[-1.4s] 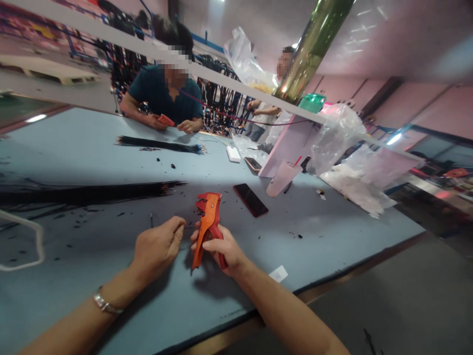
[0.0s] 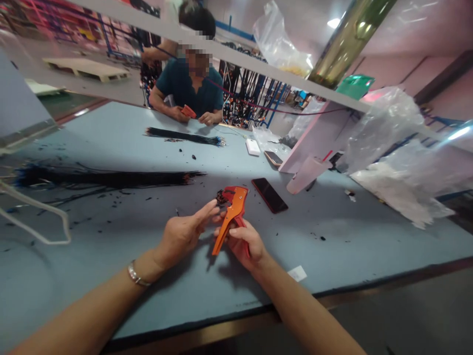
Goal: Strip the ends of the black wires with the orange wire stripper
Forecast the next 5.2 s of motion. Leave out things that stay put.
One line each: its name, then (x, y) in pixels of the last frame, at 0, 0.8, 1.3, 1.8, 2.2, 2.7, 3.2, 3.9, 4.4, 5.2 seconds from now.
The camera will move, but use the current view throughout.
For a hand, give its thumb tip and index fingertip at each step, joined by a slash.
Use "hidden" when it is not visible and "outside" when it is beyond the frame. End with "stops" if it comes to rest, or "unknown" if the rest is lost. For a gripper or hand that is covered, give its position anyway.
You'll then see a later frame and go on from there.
orange wire stripper: (234, 213) (230, 212) (229, 213) (244, 208) (236, 208) (241, 207) (230, 220) (227, 222) (237, 218) (234, 219)
single black wire: (201, 219) (201, 217) (190, 217) (200, 208) (197, 211) (184, 210) stops
left hand: (203, 221)/(216, 200) (207, 219)/(210, 206) (201, 222)/(206, 219) (190, 214)/(196, 213) (204, 219)/(212, 201) (196, 206)/(198, 206) stops
right hand: (231, 232)/(224, 216) (228, 235)/(217, 216) (228, 234)/(216, 217) (243, 223)/(230, 206) (234, 225)/(222, 208) (237, 227)/(226, 207) (232, 253)/(216, 229) (228, 243)/(216, 230) (234, 245)/(225, 216) (244, 246)/(220, 227)

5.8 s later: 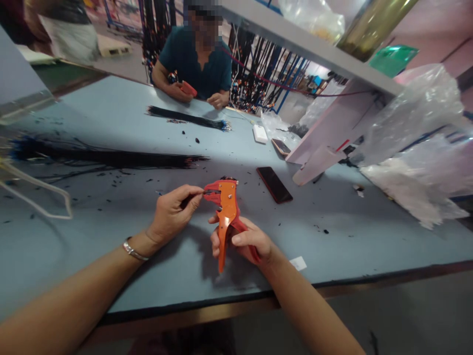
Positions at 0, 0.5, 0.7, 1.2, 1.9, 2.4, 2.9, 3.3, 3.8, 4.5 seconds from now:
right hand: (234, 241)/(214, 223) (234, 237)/(216, 223) (233, 239)/(215, 223) (230, 240)/(214, 224) (229, 240)/(218, 224) (228, 240)/(217, 224) (228, 240)/(218, 225) (228, 236)/(222, 225) (227, 235)/(223, 227) (223, 237)/(222, 230)

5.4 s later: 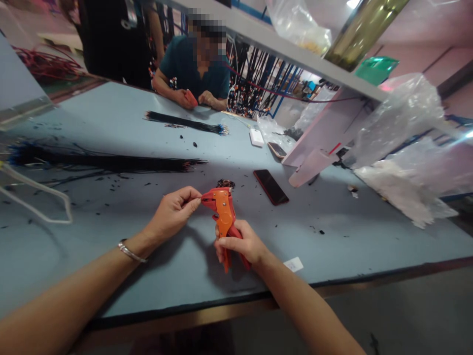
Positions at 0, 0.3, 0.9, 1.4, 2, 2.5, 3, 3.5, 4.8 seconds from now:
orange wire stripper: (225, 217) (225, 216) (224, 212) (229, 212) (236, 205) (215, 218) (218, 216) (230, 209) (210, 217)
single black wire: (190, 200) (190, 200) (190, 197) (188, 197) (185, 193) (187, 195) (188, 198) (191, 203) (184, 209)
left hand: (202, 200)/(199, 207) (202, 199)/(198, 206) (201, 195)/(199, 201) (200, 194)/(197, 201) (197, 192)/(194, 197) (200, 192)/(199, 195) (205, 196)/(203, 200) (204, 202)/(201, 206) (211, 211)/(209, 211)
right hand: (216, 242)/(219, 237) (216, 240)/(220, 240) (222, 234)/(216, 229) (236, 230)/(222, 224) (232, 222)/(233, 207) (224, 228)/(222, 209) (223, 229)/(223, 207) (234, 221)/(217, 215) (222, 233)/(218, 209)

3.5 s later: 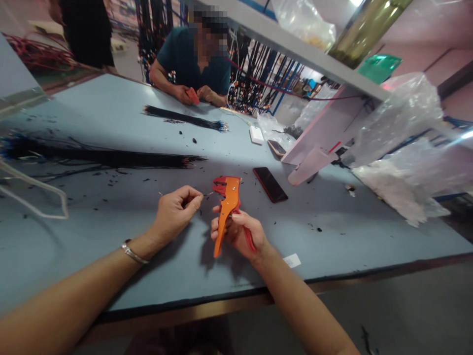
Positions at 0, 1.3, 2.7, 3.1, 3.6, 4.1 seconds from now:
orange wire stripper: (229, 206) (209, 214) (213, 210) (212, 208) (211, 205) (217, 203)
left hand: (203, 198)/(200, 203) (210, 207)/(209, 207) (218, 209)/(214, 211) (218, 207)/(213, 210) (217, 205)/(211, 209) (214, 201)/(209, 208)
right hand: (233, 217)/(217, 211) (221, 229)/(217, 206) (221, 226)/(219, 207) (220, 224)/(219, 209) (220, 223)/(219, 211) (224, 219)/(223, 212)

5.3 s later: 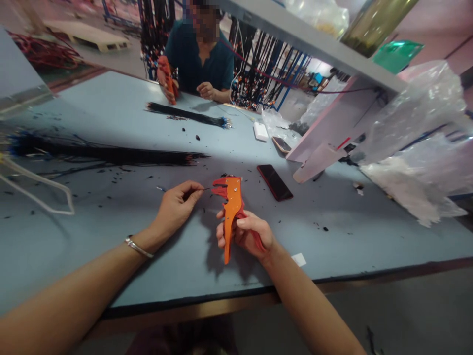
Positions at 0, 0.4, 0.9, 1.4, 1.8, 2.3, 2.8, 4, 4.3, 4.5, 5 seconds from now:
right hand: (239, 223)/(221, 217) (236, 226)/(219, 221) (231, 231)/(217, 223) (230, 232)/(217, 223) (231, 230)/(218, 225) (229, 231)/(223, 227) (228, 233)/(225, 228) (223, 233)/(223, 230) (223, 231)/(222, 230) (221, 231)/(223, 232) (220, 227)/(222, 231)

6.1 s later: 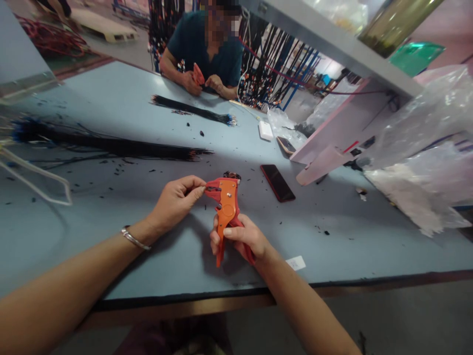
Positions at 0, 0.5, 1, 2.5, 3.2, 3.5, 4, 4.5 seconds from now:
orange wire stripper: (227, 210) (230, 208) (230, 210) (250, 195) (219, 223) (219, 223) (219, 223) (211, 222)
single black wire: (192, 188) (193, 188) (194, 189) (199, 199) (199, 200) (216, 207) (200, 201) (189, 190)
left hand: (207, 188)/(206, 193) (208, 188)/(206, 192) (208, 188)/(207, 194) (211, 200)/(208, 205) (209, 199)/(209, 203) (215, 208)/(214, 212) (211, 201)/(210, 205) (200, 188)/(200, 191)
right hand: (224, 232)/(216, 226) (226, 230)/(219, 225) (224, 228)/(221, 226) (236, 213)/(237, 202) (236, 207)/(232, 203) (233, 206)/(228, 207) (241, 199)/(237, 202) (216, 237)/(220, 212)

